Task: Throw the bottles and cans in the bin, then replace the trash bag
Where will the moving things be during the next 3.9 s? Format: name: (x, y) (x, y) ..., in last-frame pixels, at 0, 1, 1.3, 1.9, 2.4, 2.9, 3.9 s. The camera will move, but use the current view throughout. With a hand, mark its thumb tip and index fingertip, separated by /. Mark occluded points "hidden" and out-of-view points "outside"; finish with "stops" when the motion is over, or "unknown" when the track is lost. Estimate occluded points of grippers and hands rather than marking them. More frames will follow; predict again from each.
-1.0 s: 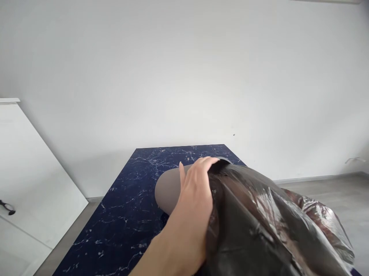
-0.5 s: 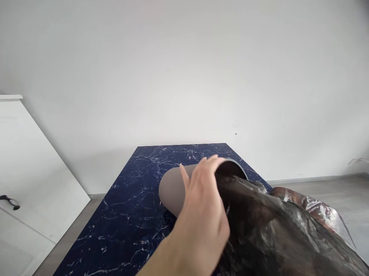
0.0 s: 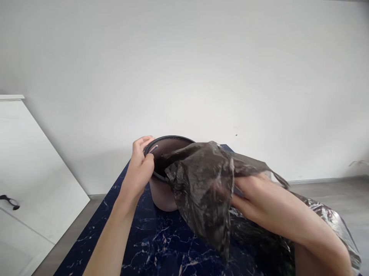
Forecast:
small gray trash bin: (169, 172) (196, 197) (196, 197) (196, 197) (196, 197) (199, 193) (196, 192)
empty dark plastic trash bag: hidden (226, 174) (211, 178) (201, 170) (200, 179) (203, 177) (199, 177)
left hand: (154, 156)/(151, 137) (204, 185)/(219, 197) (187, 164)/(181, 176) (169, 148)/(162, 157) (168, 170)/(164, 175) (189, 189)/(173, 136) (160, 193)/(159, 164)

